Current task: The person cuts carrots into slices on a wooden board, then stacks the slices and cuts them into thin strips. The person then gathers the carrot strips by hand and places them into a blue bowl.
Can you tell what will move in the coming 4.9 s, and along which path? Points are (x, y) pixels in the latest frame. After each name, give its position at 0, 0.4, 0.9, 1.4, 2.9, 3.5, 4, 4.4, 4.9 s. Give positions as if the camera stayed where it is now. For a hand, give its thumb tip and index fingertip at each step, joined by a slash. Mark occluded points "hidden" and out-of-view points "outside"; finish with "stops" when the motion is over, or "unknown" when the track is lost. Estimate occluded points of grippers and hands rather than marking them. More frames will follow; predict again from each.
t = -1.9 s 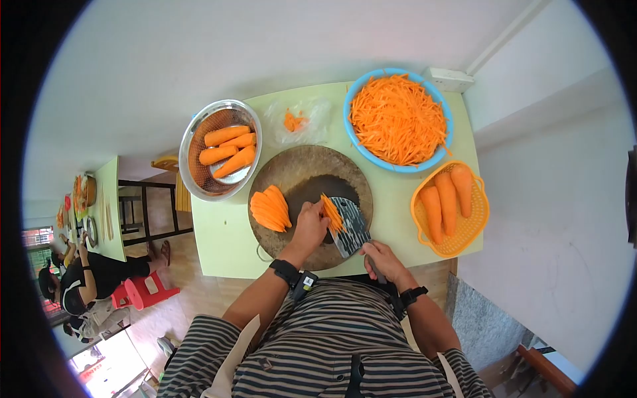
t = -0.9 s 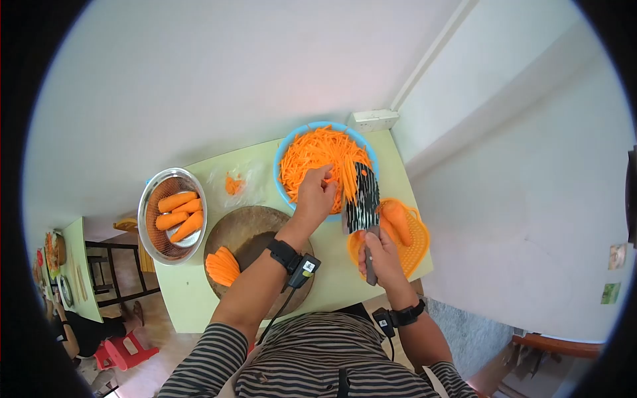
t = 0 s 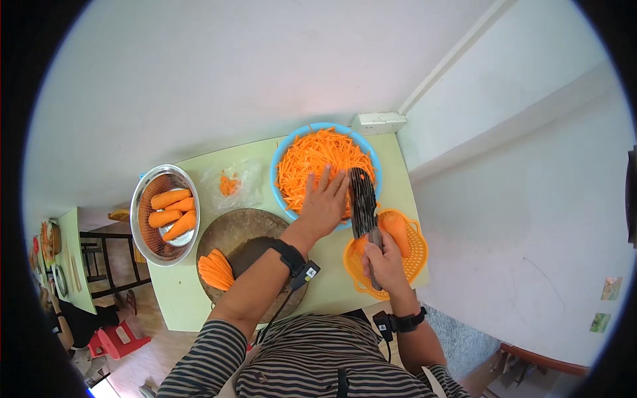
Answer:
patterned steel cleaver: (364, 207) (392, 211) (397, 220) (399, 222) (306, 280) (293, 284) stops
small stack of carrot slices: (211, 278) (211, 278) (211, 278) (211, 278) (211, 278) (223, 277) (219, 287) (231, 293) (260, 294)
left hand: (343, 201)/(347, 178) (333, 206)/(336, 179) (333, 186)/(339, 160) (331, 193)/(335, 164) (191, 272)/(194, 269) (215, 276)/(209, 271) (212, 285)/(207, 285) (220, 287)/(216, 282) (255, 293)/(250, 281)
right hand: (367, 243)/(365, 241) (392, 250)/(388, 243) (395, 258)/(391, 251) (395, 258)/(392, 252) (320, 311)/(324, 303) (308, 315)/(313, 307) stops

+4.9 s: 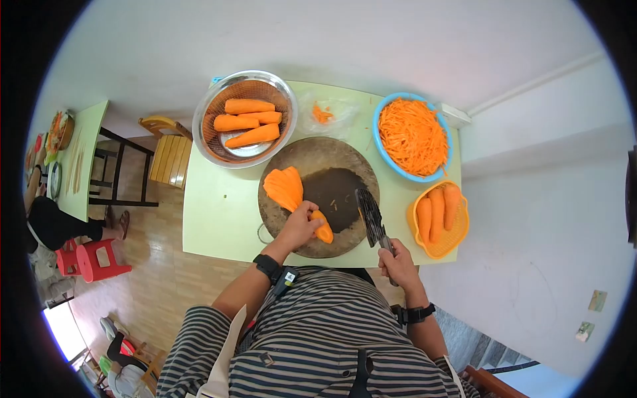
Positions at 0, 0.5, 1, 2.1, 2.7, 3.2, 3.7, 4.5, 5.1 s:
patterned steel cleaver: (371, 218) (377, 215) (376, 208) (410, 225) (382, 218) stops
small stack of carrot slices: (321, 227) (330, 214) stops
left hand: (322, 221)/(317, 210) (331, 205)/(327, 189) (357, 201)/(354, 198) (386, 146)/(379, 140) (328, 220)/(323, 209) (297, 239)/(292, 233) (289, 275)/(286, 272) (308, 242)/(307, 239) (330, 215)/(316, 198)
right hand: (380, 250)/(380, 248) (387, 248)/(384, 247) (392, 244)/(383, 237) (415, 259)/(411, 254) (393, 249)/(392, 246) (403, 237)/(403, 237) (399, 230)/(403, 231) (397, 236)/(398, 238) (393, 243)/(395, 243)

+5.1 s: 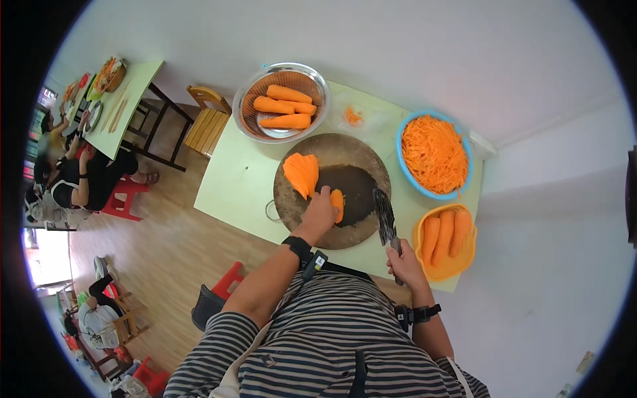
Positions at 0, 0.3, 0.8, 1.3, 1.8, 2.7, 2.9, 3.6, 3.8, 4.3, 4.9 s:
patterned steel cleaver: (386, 219) (383, 218) (368, 224) (365, 227) (363, 221) stops
left hand: (337, 208)/(328, 189) (335, 207)/(329, 192) (336, 209)/(329, 197) (336, 208)/(328, 200) (335, 208)/(327, 201) (332, 209)/(326, 202) (333, 211)/(328, 204) (334, 212)/(329, 208) (334, 213)/(330, 209) (344, 216)/(330, 198) (331, 217)/(323, 209)
right hand: (388, 249)/(391, 250) (386, 250)/(388, 247) (373, 253)/(377, 246) stops

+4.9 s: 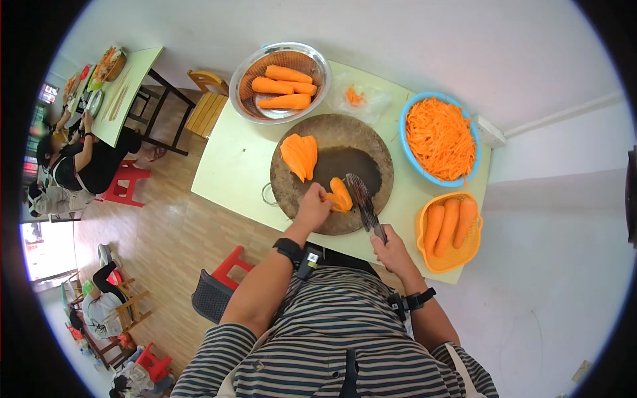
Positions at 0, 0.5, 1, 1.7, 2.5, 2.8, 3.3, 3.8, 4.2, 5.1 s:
patterned steel cleaver: (362, 203) (362, 203) (367, 201) (348, 205) (350, 206) (348, 201) (342, 190) (350, 202) (347, 196) (346, 194)
single carrot slice: (333, 201) (319, 197) (304, 194) stops
left hand: (330, 201)/(321, 192) (323, 203)/(320, 190) (343, 205)/(342, 191) (340, 213)/(340, 200) (341, 214)/(338, 206) (341, 214)/(337, 207) (340, 214)/(335, 208) (342, 211)/(339, 200) stops
right hand: (373, 237)/(375, 236) (374, 236)/(375, 235) (373, 235)/(376, 230) (358, 241)/(365, 224) (362, 242)/(367, 225) (359, 234)/(364, 219) (354, 222)/(359, 208) (363, 234)/(365, 220) (361, 227)/(364, 215) (360, 226)/(364, 214)

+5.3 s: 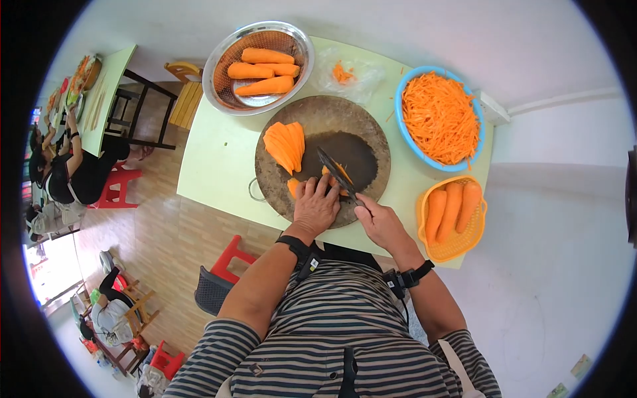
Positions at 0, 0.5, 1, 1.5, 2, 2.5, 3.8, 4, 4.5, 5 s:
patterned steel cleaver: (337, 174) (342, 192) (343, 193) (343, 175) (340, 189) (343, 192) (343, 179) (344, 192) (337, 175) (350, 191)
right hand: (357, 210)/(358, 197) (359, 226)/(362, 211) (363, 227)/(364, 212) (359, 208)/(359, 196) (359, 221)/(362, 208) (364, 226)/(365, 212) (365, 209)/(364, 197) (366, 224)/(366, 212) (360, 207)/(360, 196) (373, 224)/(373, 215)

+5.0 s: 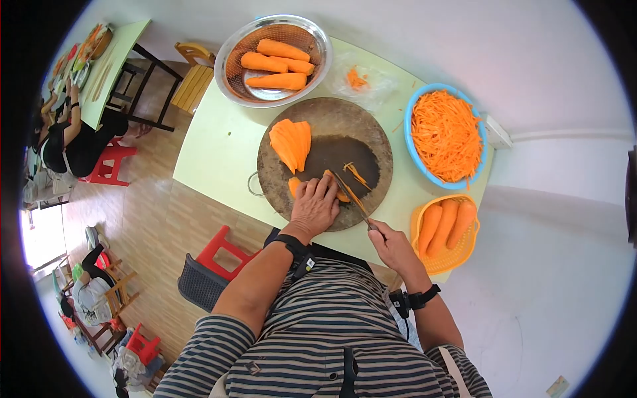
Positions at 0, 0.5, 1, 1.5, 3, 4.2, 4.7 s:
patterned steel cleaver: (351, 197) (351, 187) (349, 199) (342, 192) (348, 198) (340, 186) (345, 198)
right hand: (371, 232)/(371, 222) (369, 217)/(367, 214) (369, 233)/(369, 222) (361, 226)/(362, 214) (370, 231)/(369, 220) (360, 218)/(360, 206) (368, 231)/(368, 221)

